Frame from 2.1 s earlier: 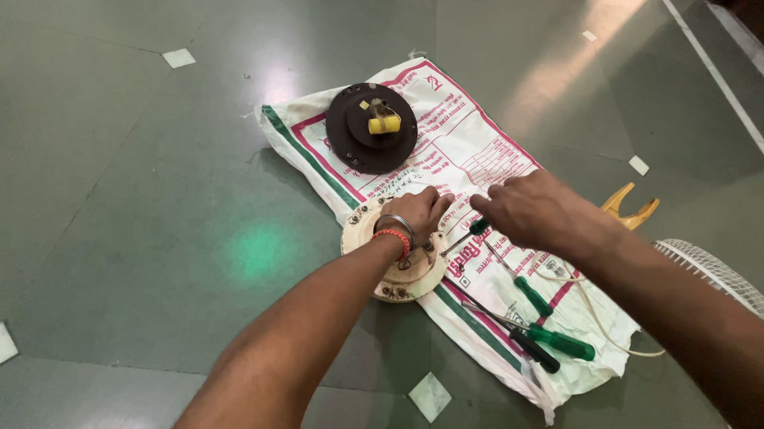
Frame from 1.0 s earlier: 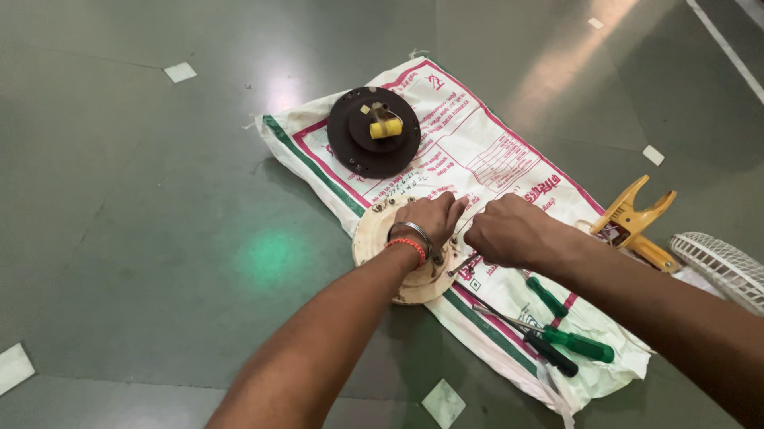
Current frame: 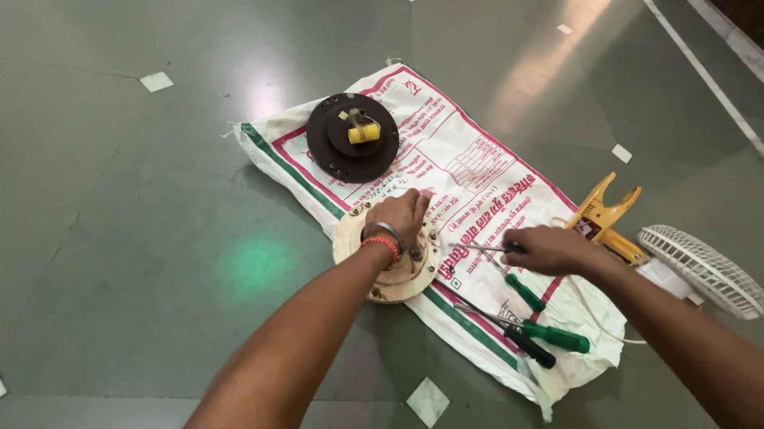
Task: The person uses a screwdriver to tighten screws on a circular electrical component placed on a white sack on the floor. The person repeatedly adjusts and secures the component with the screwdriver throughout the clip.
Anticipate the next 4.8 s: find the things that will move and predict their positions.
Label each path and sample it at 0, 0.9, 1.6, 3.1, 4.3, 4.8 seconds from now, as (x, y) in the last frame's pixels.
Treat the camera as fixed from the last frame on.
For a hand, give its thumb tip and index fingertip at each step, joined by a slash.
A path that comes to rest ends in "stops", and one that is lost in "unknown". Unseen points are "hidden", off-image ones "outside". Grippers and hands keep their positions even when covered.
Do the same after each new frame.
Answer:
green-handled screwdriver: (501, 249) hidden (483, 286) stops
right hand: (505, 260)/(510, 254) (446, 273)/(450, 261) (456, 253)/(455, 248) (435, 248)/(432, 244) stops

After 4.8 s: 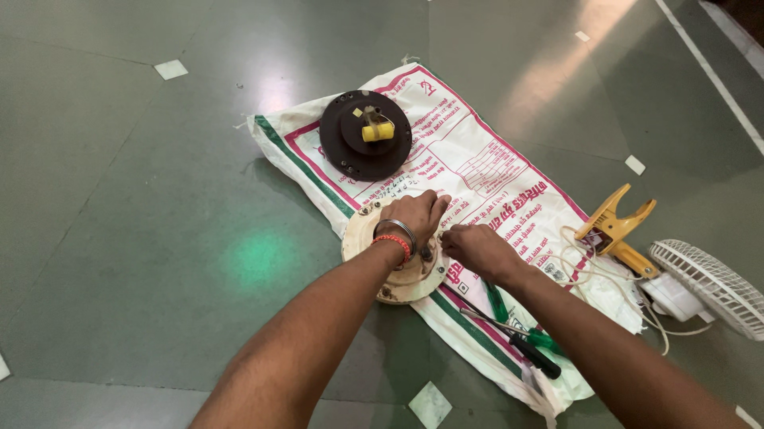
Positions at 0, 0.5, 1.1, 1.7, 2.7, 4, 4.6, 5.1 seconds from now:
right hand: (445, 252)/(445, 245) (448, 254)/(442, 231) (446, 247)/(456, 240) (450, 251)/(452, 239) (449, 254)/(453, 247) (451, 256)/(469, 258) (462, 258)/(472, 248) (451, 256)/(463, 253)

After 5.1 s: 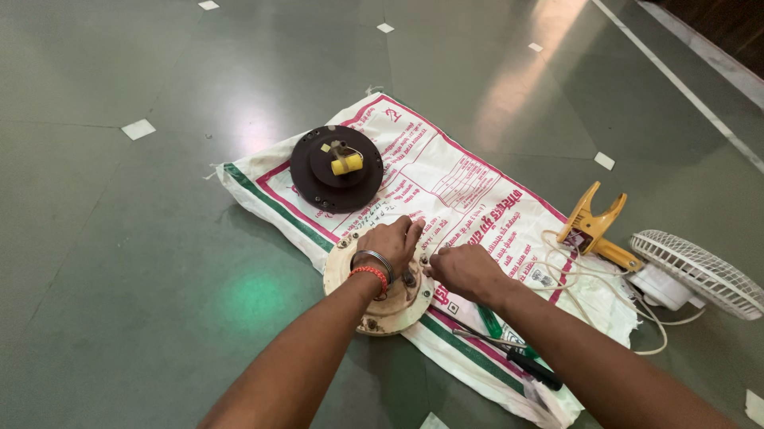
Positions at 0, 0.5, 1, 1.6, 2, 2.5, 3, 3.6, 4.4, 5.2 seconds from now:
green-handled screwdriver: (483, 311) (483, 311) (483, 311) (483, 311) (483, 311) (483, 311) (483, 311) (483, 311) hidden (473, 291)
right hand: (431, 276)/(444, 271) (428, 277)/(440, 272) (427, 273)/(434, 267) (428, 275)/(434, 270) (430, 273)/(429, 269) (429, 276)/(430, 271) (432, 275)/(430, 269) (430, 273)/(430, 270) (428, 273)/(430, 263) (472, 296)/(481, 282)

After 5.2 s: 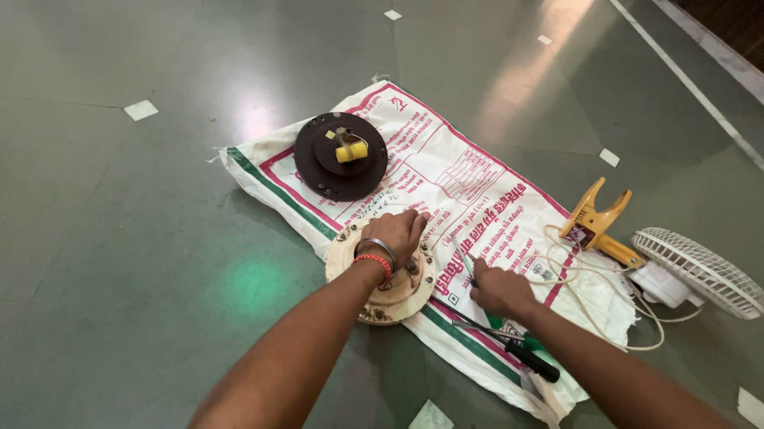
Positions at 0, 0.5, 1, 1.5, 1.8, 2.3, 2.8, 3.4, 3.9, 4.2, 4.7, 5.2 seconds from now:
green-handled screwdriver: (475, 284) (472, 236) (459, 238) (453, 249) (462, 246) (452, 241) (456, 238) (479, 261) (469, 285) stops
left hand: (425, 216)/(416, 225) (428, 215)/(416, 229) (427, 216)/(417, 228) (435, 217)/(421, 235) (435, 219)/(423, 234) (432, 218)/(422, 233) (432, 218)/(423, 232) (421, 218)/(412, 233) (402, 222)/(393, 228) (420, 240)/(410, 239) (399, 271)/(386, 254) (402, 253)/(386, 247)
right hand: (472, 289)/(482, 275) (490, 233)/(472, 231) (466, 240)/(460, 239) (467, 245)/(473, 240) (462, 240)/(474, 242) (457, 232)/(471, 231) (456, 245)/(467, 237) (474, 265)/(480, 264) (458, 292)/(468, 283) (457, 293)/(461, 275) (464, 313)/(471, 298) (479, 283)/(482, 271)

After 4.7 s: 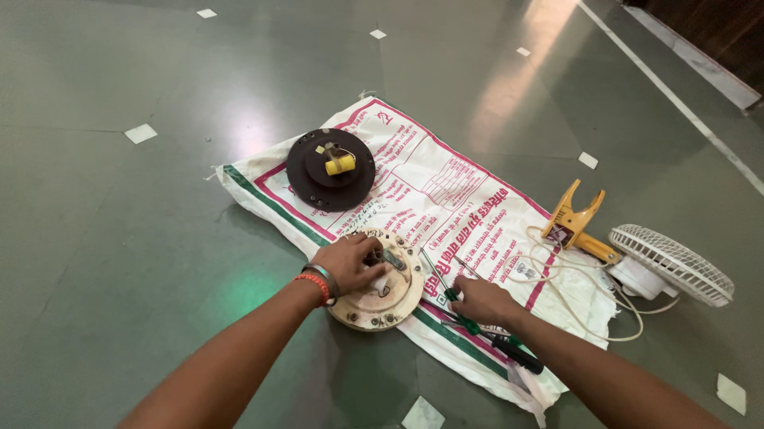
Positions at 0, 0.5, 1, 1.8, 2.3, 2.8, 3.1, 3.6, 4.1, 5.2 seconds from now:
green-handled screwdriver: (449, 291) (449, 291) (449, 291) (449, 291) (449, 291) (449, 291) (449, 291) (449, 291) (445, 275) (455, 254)
slim green-handled screwdriver: (481, 279) (483, 277) (493, 286) (492, 290) (493, 290) (494, 290) (492, 293) (461, 281) (455, 272) (461, 250)
left hand: (386, 267)/(375, 253) (389, 251)/(374, 246) (385, 244)/(364, 244) (389, 254)/(368, 252) (387, 242)/(364, 248) (391, 243)/(368, 254) (391, 244)/(369, 249) (388, 249)/(369, 247) (395, 252)/(369, 244) (393, 274)/(369, 248)
right hand: (452, 307)/(458, 293) (465, 278)/(468, 267) (489, 298)/(492, 291) (498, 323)/(494, 306) (487, 329)/(491, 308) (507, 304)/(510, 284) (507, 312)/(508, 298) (466, 297)/(474, 291) (447, 306)/(464, 274) (461, 276)/(462, 255)

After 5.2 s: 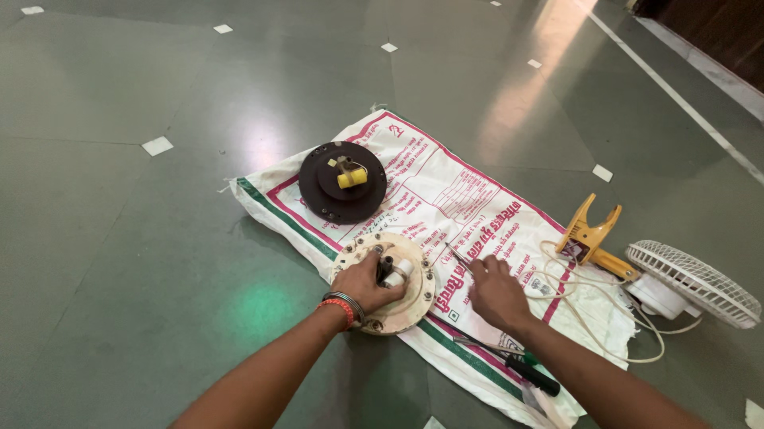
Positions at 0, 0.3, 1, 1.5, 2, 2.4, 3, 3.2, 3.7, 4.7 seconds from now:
green-handled screwdriver: (467, 268) (484, 283) stops
slim green-handled screwdriver: (473, 263) (485, 276) stops
left hand: (404, 288)/(380, 261) (401, 293)/(377, 249) (386, 287)/(365, 242) (338, 262)/(324, 251) (343, 298)/(339, 285) (349, 305)/(349, 299) (343, 302)/(341, 297) (337, 300)/(338, 293) (341, 285)/(343, 276) (336, 289)/(338, 283)
right hand: (473, 290)/(475, 269) (434, 282)/(435, 258) (435, 277)/(430, 259) (431, 274)/(428, 260) (433, 274)/(430, 261) (433, 277)/(430, 262) (434, 281)/(431, 264) (435, 282)/(430, 264) (428, 288)/(432, 273) (429, 287)/(433, 271)

